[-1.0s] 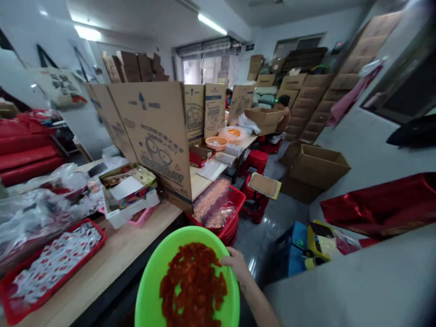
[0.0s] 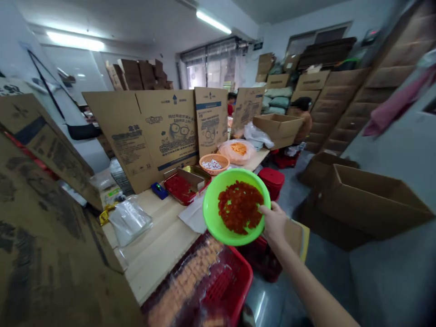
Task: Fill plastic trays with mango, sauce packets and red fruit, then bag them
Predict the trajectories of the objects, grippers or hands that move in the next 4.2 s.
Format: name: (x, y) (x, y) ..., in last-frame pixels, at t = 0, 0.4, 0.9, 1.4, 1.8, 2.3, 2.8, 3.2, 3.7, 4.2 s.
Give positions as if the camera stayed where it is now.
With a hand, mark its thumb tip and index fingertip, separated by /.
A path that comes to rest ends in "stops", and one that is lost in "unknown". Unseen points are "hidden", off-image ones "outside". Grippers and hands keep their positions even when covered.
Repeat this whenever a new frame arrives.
green plastic basin: (237, 206) (224, 157) (211, 153) (201, 154) (199, 153) (208, 148) (195, 186) (199, 196) (191, 199) (199, 194)
batch of red fruit pieces: (240, 207) (226, 157) (209, 156) (204, 168) (204, 171) (204, 171) hidden hidden hidden hidden
right hand: (261, 206)/(262, 206) (234, 155)/(235, 155) (214, 154)/(215, 155) (207, 160)/(207, 162) (204, 160)/(205, 163) (214, 150)/(217, 151) (211, 176)/(211, 173) (175, 200)/(169, 202) (196, 220)/(188, 213) (195, 220)/(193, 221)

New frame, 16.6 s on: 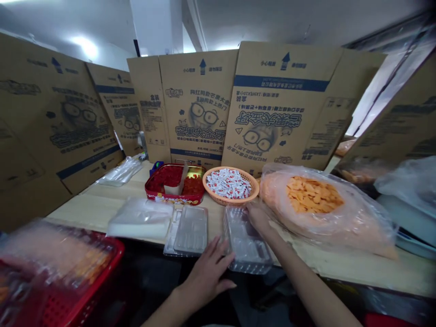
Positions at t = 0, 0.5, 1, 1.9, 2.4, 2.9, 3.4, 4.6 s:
clear plastic compartment tray: (246, 236) (251, 238) (250, 236) (246, 227) (247, 227) (246, 222) (248, 223) (243, 222)
orange mango slice: hidden hidden hidden hidden hidden hidden (279, 194) (236, 199)
left hand: (230, 286)/(235, 255) (239, 268)/(249, 250) (238, 265)/(250, 249) (238, 249)/(239, 227) (238, 213)/(231, 208) (239, 211)/(230, 206) (252, 213)/(243, 205) (236, 209)/(232, 205)
right hand: (247, 211)/(243, 208) (247, 208)/(245, 211) (243, 210)/(237, 208) (251, 199)/(245, 195) (300, 190)/(294, 188) (288, 185)/(291, 185) (279, 194)/(280, 193) (298, 199)/(296, 198)

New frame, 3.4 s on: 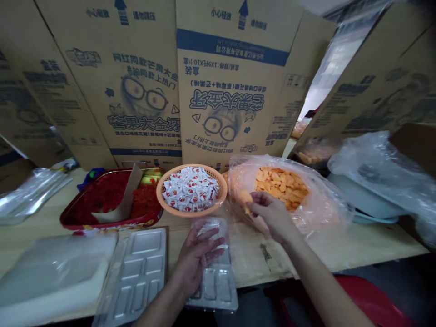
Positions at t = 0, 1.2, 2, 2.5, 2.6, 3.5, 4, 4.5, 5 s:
clear plastic compartment tray: (210, 256) (204, 254) (166, 266) (135, 271) (132, 272) (118, 274) (113, 274) (110, 275) (107, 284)
orange mango slice: (245, 200) (194, 217) (167, 229) (135, 235) (132, 235) (117, 233) (108, 234) (104, 237) (101, 238)
orange mango slice: hidden hidden (179, 229) (150, 229) (147, 229) (131, 227) (122, 225) (119, 228) (112, 233)
white and red sauce packet: hidden hidden hidden hidden hidden (150, 219) (114, 253) (107, 258) (106, 264)
white and red sauce packet: hidden hidden hidden hidden hidden (159, 209) (130, 238) (132, 239) (121, 246)
left hand: (214, 240)/(205, 223) (194, 237)/(191, 225) (167, 252)/(167, 237) (133, 257)/(136, 244) (131, 255)/(134, 243) (118, 271)/(122, 242) (115, 273)/(116, 236) (108, 278)/(113, 241) (104, 294)/(109, 248)
right hand: (245, 201)/(246, 197) (263, 192)/(261, 191) (180, 223)/(178, 229) (187, 205)/(180, 203) (186, 204)/(182, 205) (155, 213)/(157, 211) (125, 238)/(127, 234) (130, 232)/(128, 234) (114, 260)/(109, 252)

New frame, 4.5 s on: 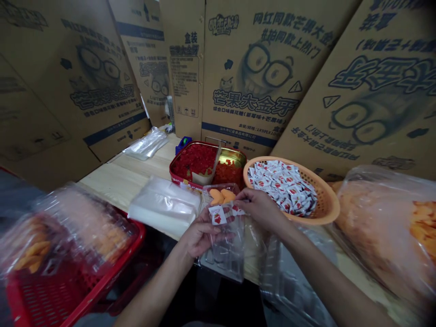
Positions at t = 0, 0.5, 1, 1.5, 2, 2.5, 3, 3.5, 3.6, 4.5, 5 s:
clear plastic compartment tray: (223, 232) (226, 238) (216, 231) (188, 220) (172, 208) (175, 204) (174, 205) (173, 205) (172, 205) (170, 202) (168, 201)
orange mango slice: (215, 197) (218, 198) (206, 202) (172, 197) (158, 189) (159, 188) (158, 188) (158, 187) (157, 187) (152, 186) (150, 186)
orange mango slice: (228, 195) (223, 197) (218, 199) (183, 194) (167, 186) (168, 184) (167, 184) (166, 183) (166, 184) (162, 182) (160, 181)
white and red sauce packet: (217, 215) (217, 220) (208, 222) (174, 216) (161, 202) (163, 201) (162, 200) (162, 199) (162, 199) (157, 200) (155, 199)
white and red sauce packet: (236, 210) (228, 212) (221, 214) (194, 209) (176, 195) (179, 193) (178, 192) (177, 191) (177, 192) (173, 190) (171, 189)
small handful of red fruit pieces: hidden hidden hidden hidden (224, 178) (188, 203) (170, 214) (167, 214) (167, 214) (173, 209) (171, 208)
left hand: (220, 233)/(220, 204) (221, 244)/(221, 209) (214, 241)/(207, 206) (174, 233)/(172, 204) (165, 213)/(159, 191) (165, 212)/(161, 193) (165, 211)/(161, 190) (165, 210)/(160, 189) (164, 210)/(160, 190) (158, 209)/(154, 191) (156, 208)/(152, 190)
right hand: (234, 203)/(232, 204) (220, 220)/(217, 211) (214, 217)/(218, 223) (223, 184)/(222, 173) (224, 178)/(222, 177) (191, 205)/(184, 207) (172, 216)/(163, 215) (174, 211)/(163, 210) (174, 208)/(170, 209) (189, 167)/(189, 170) (189, 172)/(190, 173)

